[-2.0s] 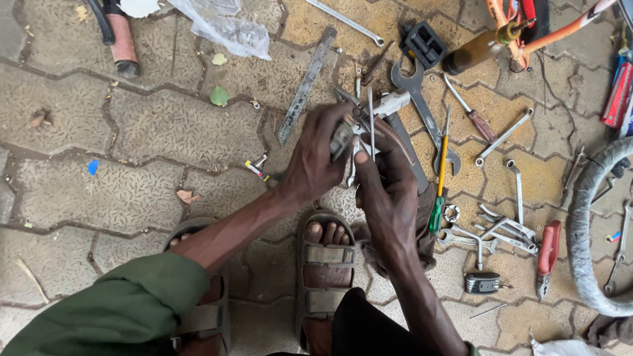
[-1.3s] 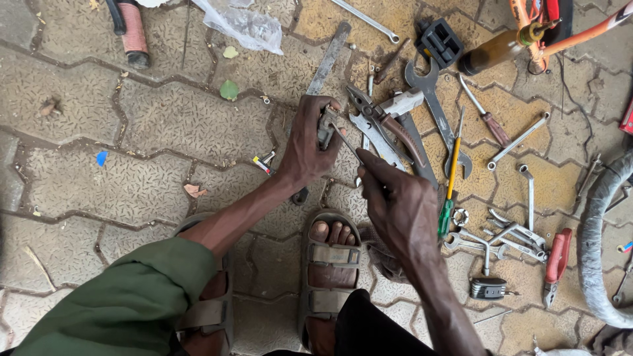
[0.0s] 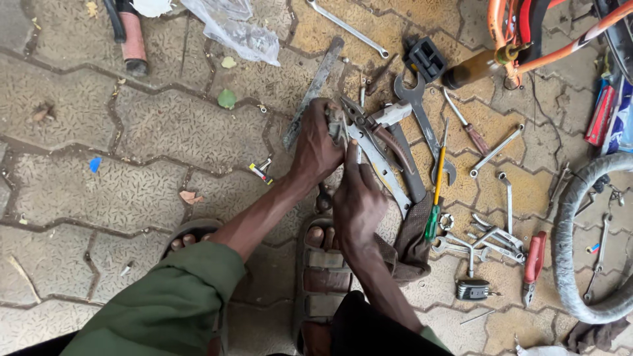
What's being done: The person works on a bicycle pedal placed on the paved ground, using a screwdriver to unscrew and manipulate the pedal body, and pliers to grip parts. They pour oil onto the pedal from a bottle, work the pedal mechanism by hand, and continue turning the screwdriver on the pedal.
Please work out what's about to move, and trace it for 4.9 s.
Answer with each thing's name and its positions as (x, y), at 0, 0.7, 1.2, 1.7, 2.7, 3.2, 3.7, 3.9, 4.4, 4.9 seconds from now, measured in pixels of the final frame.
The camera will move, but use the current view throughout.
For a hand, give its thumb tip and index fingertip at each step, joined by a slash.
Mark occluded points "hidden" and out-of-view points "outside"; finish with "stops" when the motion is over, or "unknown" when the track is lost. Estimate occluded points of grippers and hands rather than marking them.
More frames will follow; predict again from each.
bicycle pedal with crank arm: (335, 125) (339, 128) (350, 136) (351, 137) (353, 121) (357, 112) (362, 127) (361, 125) (349, 102) (363, 94)
green-handled screwdriver with steel shaft: (357, 156) (356, 121) (381, 145) (391, 153) (390, 142) (378, 136) (390, 140) (389, 142) (380, 140) (378, 136)
left hand: (350, 131)/(338, 99) (346, 130)/(341, 102) (363, 149)/(355, 109) (348, 145)/(359, 111) (342, 132)/(361, 89) (332, 123)/(357, 93) (341, 114)/(364, 102) (350, 119)/(368, 98) (351, 110)/(360, 70) (364, 109)/(380, 60)
right hand: (354, 168)/(352, 146) (344, 127)/(353, 131) (369, 143)/(365, 140) (374, 160)/(376, 146) (413, 175)/(402, 158) (403, 180)/(380, 138) (419, 168)/(391, 144) (418, 173)/(400, 145) (384, 154)/(379, 151) (381, 151)/(377, 144)

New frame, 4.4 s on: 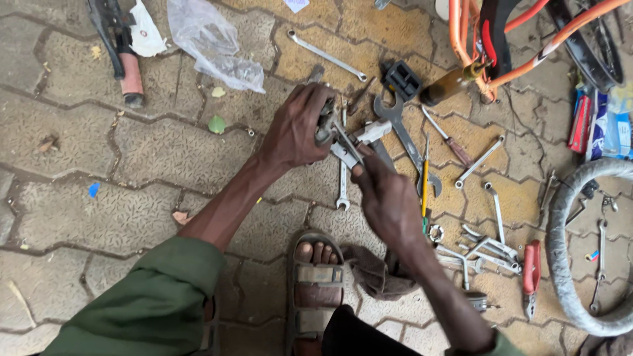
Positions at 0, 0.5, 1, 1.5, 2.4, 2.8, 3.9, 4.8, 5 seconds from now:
bicycle pedal with crank arm: (325, 122) (339, 114) (340, 108) (338, 109) (333, 114) (314, 144) (327, 128) (275, 77) (285, 87)
green-handled screwdriver with steel shaft: (355, 154) (356, 152) (345, 141) (345, 139) (371, 128) (369, 158) (358, 122) (332, 186) (332, 186)
left hand: (329, 129)/(333, 92) (341, 127)/(350, 83) (346, 120)/(353, 77) (342, 119)/(353, 77) (333, 145)/(366, 102) (309, 169)/(335, 151) (315, 121)/(333, 89) (290, 89)/(284, 61) (300, 93)/(295, 67)
right hand: (359, 166)/(357, 165) (359, 165)/(356, 159) (337, 149)/(339, 147) (350, 149)/(330, 162) (370, 133)/(378, 149) (366, 152)/(391, 153) (333, 127)/(339, 135) (372, 184)/(371, 179) (386, 175)/(401, 166)

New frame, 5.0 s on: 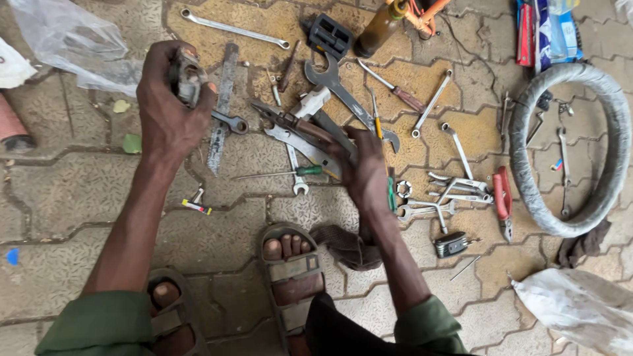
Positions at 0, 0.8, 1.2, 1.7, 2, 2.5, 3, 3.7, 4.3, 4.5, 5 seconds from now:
bicycle pedal with crank arm: (188, 79) (226, 81) (230, 91) (240, 103) (246, 113) (233, 110) (235, 91) (216, 91) (205, 81) (213, 74) (243, 82)
brown-handled pliers: (302, 128) (295, 152) (292, 152) (295, 162) (297, 167) (283, 167) (289, 122) (314, 123) (329, 163) stops
red-handled pliers: (502, 200) (502, 200) (502, 200) (502, 200) (502, 200) (502, 200) (502, 200) (502, 200) (503, 187) (500, 197) (401, 171)
left hand: (209, 82)/(190, 53) (221, 104)/(218, 44) (227, 120)/(230, 60) (223, 125)/(246, 75) (226, 128)/(259, 89) (235, 118)/(255, 73) (259, 125)/(242, 93) (242, 112)/(214, 64) (227, 85)/(226, 82) (228, 85)/(226, 64) (210, 60)/(221, 86)
right hand: (331, 146)/(345, 131) (302, 194)/(294, 173) (298, 195)/(291, 170) (312, 202)/(299, 182) (319, 206)/(305, 185) (295, 204)/(294, 205) (318, 135)/(313, 128) (325, 153)/(332, 148) (504, 175)/(493, 162) (499, 188)/(488, 184) (404, 186)/(407, 178)

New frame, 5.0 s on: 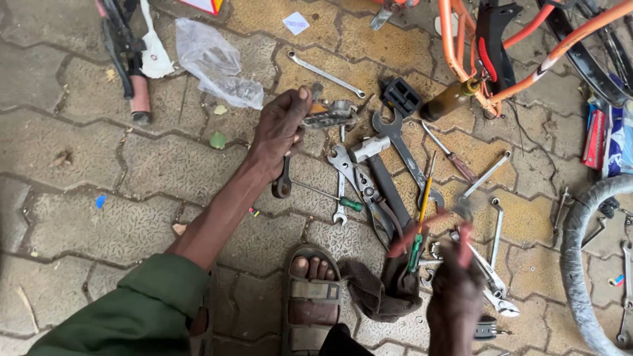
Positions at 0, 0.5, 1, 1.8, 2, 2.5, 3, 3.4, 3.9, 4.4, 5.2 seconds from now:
bicycle pedal with crank arm: (324, 116) (311, 114) (308, 114) (306, 127) (309, 121) (327, 121) (333, 139) (309, 103) (305, 109) (302, 124) (321, 118)
red-handled pliers: (445, 229) (347, 194) (343, 191) (339, 204) (332, 192) (352, 160) (376, 152) (351, 180) (349, 168) (354, 179) (369, 165)
left hand: (305, 93)/(305, 115) (287, 86)/(307, 108) (289, 89)/(305, 112) (290, 101)/(308, 123) (293, 104)/(309, 122) (297, 85)/(322, 95) (300, 103)/(338, 134) (312, 114)/(310, 79) (315, 123)/(299, 81) (304, 132)/(302, 95) (339, 122)/(322, 103)
right hand: (442, 249)/(447, 242) (363, 239)/(364, 225) (359, 244)/(353, 220) (353, 229)/(324, 210) (361, 209)/(314, 212) (355, 183)/(360, 166) (392, 163)/(394, 143) (353, 205)/(347, 187) (340, 193)/(343, 171) (346, 205)/(353, 181) (349, 188)/(358, 183)

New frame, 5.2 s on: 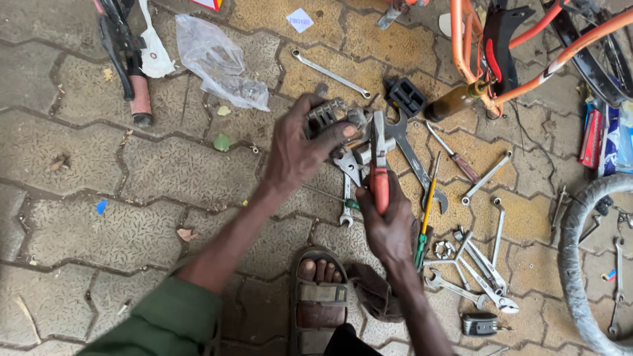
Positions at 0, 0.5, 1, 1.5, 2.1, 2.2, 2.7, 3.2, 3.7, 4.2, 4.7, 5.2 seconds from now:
bicycle pedal with crank arm: (333, 124) (340, 131) (331, 114) (322, 118) (335, 130) (336, 130) (326, 122) (303, 118) (282, 101) (306, 127) (300, 132) (301, 132)
red-handled pliers: (380, 170) (377, 157) (368, 155) (376, 162) (379, 173) (376, 174) (364, 151) (408, 130) (361, 209) stops
brown oil bottle with nozzle: (451, 103) (451, 103) (451, 103) (451, 103) (451, 103) (451, 103) (451, 103) (451, 103) (451, 103) (438, 104) (406, 94) (401, 92)
left hand: (353, 129)/(333, 107) (356, 125)/(337, 126) (345, 115)/(328, 106) (313, 129)/(320, 110) (315, 131)/(337, 122) (320, 127)/(334, 121) (329, 123)/(320, 123) (314, 138)/(304, 111) (272, 105)/(267, 94) (286, 97)/(309, 105) (295, 75)/(305, 112) (294, 75)/(307, 111)
right hand: (359, 192)/(367, 186) (354, 185)/(363, 169) (357, 176)/(357, 158) (364, 187)/(376, 163) (372, 195)/(382, 177) (364, 196)/(372, 188) (352, 176)/(344, 154) (393, 159)/(390, 143) (402, 170)/(417, 159) (411, 110)/(440, 92) (413, 92)/(406, 75) (405, 100)/(390, 84)

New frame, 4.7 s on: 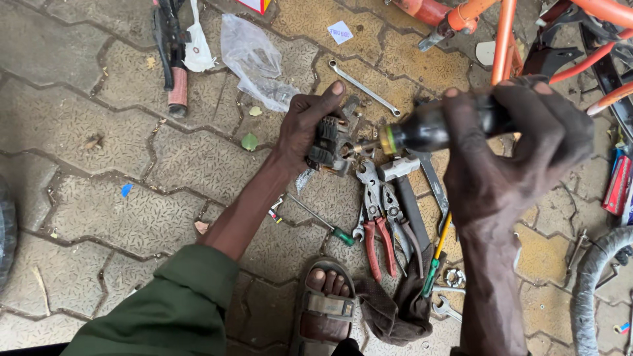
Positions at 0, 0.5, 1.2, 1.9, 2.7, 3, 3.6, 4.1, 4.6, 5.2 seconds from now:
bicycle pedal with crank arm: (331, 144) (332, 144) (331, 141) (311, 148) (318, 149) (334, 154) (356, 159) (356, 142) (354, 146) (348, 152)
brown oil bottle with nozzle: (450, 123) (445, 121) (446, 128) (475, 164) (521, 182) stops
Y-shaped socket wrench: (469, 293) (469, 293) (469, 293) (469, 293) (469, 293) (469, 293) (469, 293) (482, 285) (449, 225) (417, 226)
left hand: (336, 88)/(339, 125) (335, 88)/(340, 124) (331, 85)/(336, 122) (319, 98)/(322, 121) (328, 98)/(329, 119) (338, 106)/(341, 145) (343, 134)/(364, 148) (341, 99)/(356, 119) (336, 102)/(348, 118) (324, 107)/(339, 130)
right hand: (456, 122)/(454, 105) (446, 128)/(436, 111) (444, 126)/(439, 115) (454, 163)/(469, 156) (498, 176)/(540, 187) (343, 217)/(362, 189) (414, 253)/(435, 242) (471, 279)/(474, 289) (439, 210)/(442, 206) (408, 219)/(402, 210)

